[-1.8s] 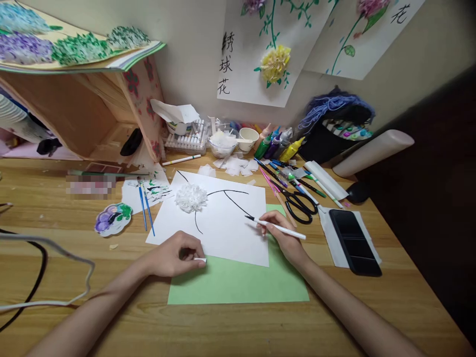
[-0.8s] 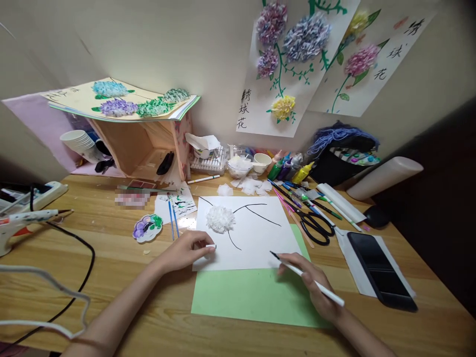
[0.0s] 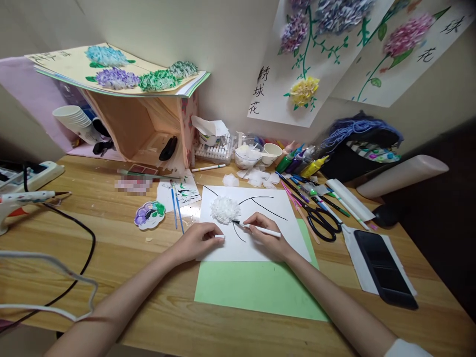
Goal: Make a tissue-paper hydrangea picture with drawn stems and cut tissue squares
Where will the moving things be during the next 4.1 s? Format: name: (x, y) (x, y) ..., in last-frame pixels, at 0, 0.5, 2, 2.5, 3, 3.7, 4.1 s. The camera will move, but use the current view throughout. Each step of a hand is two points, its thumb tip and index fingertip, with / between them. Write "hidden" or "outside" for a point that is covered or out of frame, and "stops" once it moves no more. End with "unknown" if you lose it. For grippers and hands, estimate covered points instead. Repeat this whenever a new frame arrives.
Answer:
white marker pen with black tip: (258, 229) (262, 230) (266, 230) (270, 231) (272, 231) (264, 230) (261, 237)
right hand: (249, 226)/(246, 226) (251, 227)/(250, 229) (257, 232)/(256, 234) (260, 235)/(261, 237) (261, 234)/(261, 237) (256, 231)/(253, 232) (252, 238)/(246, 234)

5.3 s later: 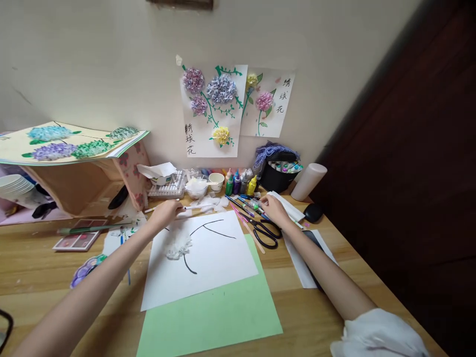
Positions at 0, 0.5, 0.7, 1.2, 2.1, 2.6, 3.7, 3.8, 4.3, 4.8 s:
green clay lump: (254, 206) (254, 206) (254, 206) (255, 209) (255, 207) hidden hidden hidden (221, 203) (216, 202)
left hand: (184, 209)/(183, 214) (204, 211)/(203, 212) (238, 222)/(235, 215) (256, 213)/(248, 204) (255, 210)/(255, 204) (253, 216)/(259, 201) (216, 196)/(215, 207) (198, 194)/(201, 204) (198, 180)/(198, 179) (200, 181)/(198, 177)
right hand: (256, 204)/(257, 202) (254, 207)/(259, 207) (254, 208)/(257, 209) (259, 207)/(258, 210) (260, 208)/(255, 207) (255, 210)/(258, 212) (244, 206)/(240, 206) (236, 206)/(232, 206) (220, 202)/(216, 203) (213, 206)/(212, 202)

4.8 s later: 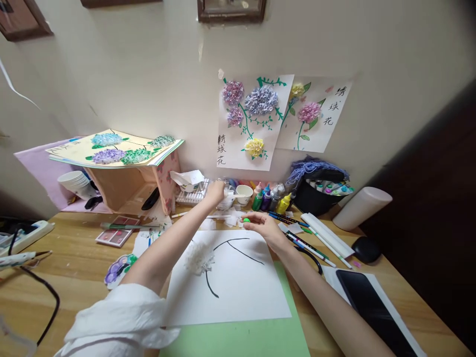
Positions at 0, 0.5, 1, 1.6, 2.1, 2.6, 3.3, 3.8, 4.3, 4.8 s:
green clay lump: (246, 220) (228, 277) (220, 303) (219, 309) (220, 309) (222, 309) (217, 312) (221, 309) (219, 315) (218, 315)
left hand: (227, 192)/(226, 187) (198, 264)/(204, 264) (194, 288)/(198, 291) (202, 306)/(203, 312) (205, 312)/(207, 312) (217, 338)/(219, 317) (203, 296)/(210, 298) (209, 298)/(215, 287) stops
right hand: (243, 225)/(241, 218) (227, 278)/(222, 270) (221, 305)/(216, 298) (222, 314)/(213, 303) (232, 316)/(218, 296) (231, 318)/(220, 304) (231, 327)/(214, 313) (231, 333)/(214, 312) (236, 329)/(217, 311) (236, 328)/(218, 311)

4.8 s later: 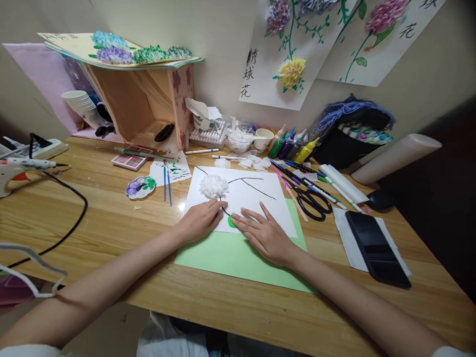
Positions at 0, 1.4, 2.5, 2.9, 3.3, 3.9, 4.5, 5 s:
clear bag of colored clay packets: hidden hidden (239, 128) (239, 124) (241, 122) (245, 119) stops
left hand: (223, 214)/(228, 206) (243, 160)/(243, 163) (230, 128)/(240, 129) (231, 119)/(236, 123) (232, 125)/(236, 131) (237, 115)/(237, 116) (242, 113)/(243, 111) (241, 113)/(241, 110)
right hand: (247, 235)/(231, 222) (296, 139)/(288, 121) (239, 128)/(235, 121) (243, 129)/(237, 124) (246, 128)/(241, 121) (247, 122)/(242, 111) (248, 121)/(243, 110) (247, 123)/(245, 117)

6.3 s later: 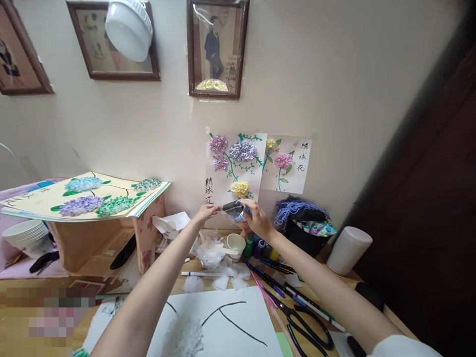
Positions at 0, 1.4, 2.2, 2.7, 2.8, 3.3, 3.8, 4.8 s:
clear bag of colored clay packets: (233, 210) hidden (142, 325) (133, 326) (132, 327) (139, 329) (141, 330) (87, 331)
white clay packet: hidden hidden outside outside outside outside outside (241, 341)
right hand: (244, 211)/(240, 202) outside (219, 317)/(220, 329) (225, 314)/(220, 319) (224, 326)/(214, 344) outside outside (247, 324)/(252, 332)

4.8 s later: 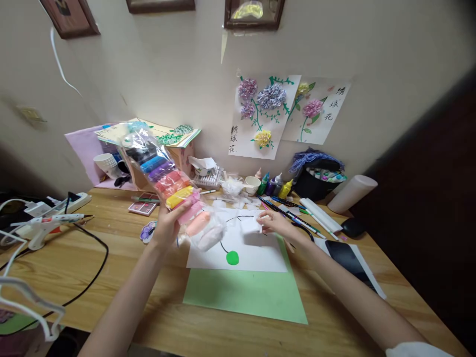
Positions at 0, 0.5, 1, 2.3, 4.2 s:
clear bag of colored clay packets: (175, 189) (220, 192) (244, 189) (255, 154) (261, 164)
left hand: (190, 201)/(176, 183) (231, 203)/(224, 186) (243, 189)/(232, 175) (229, 164)/(236, 160) (240, 158)/(237, 156)

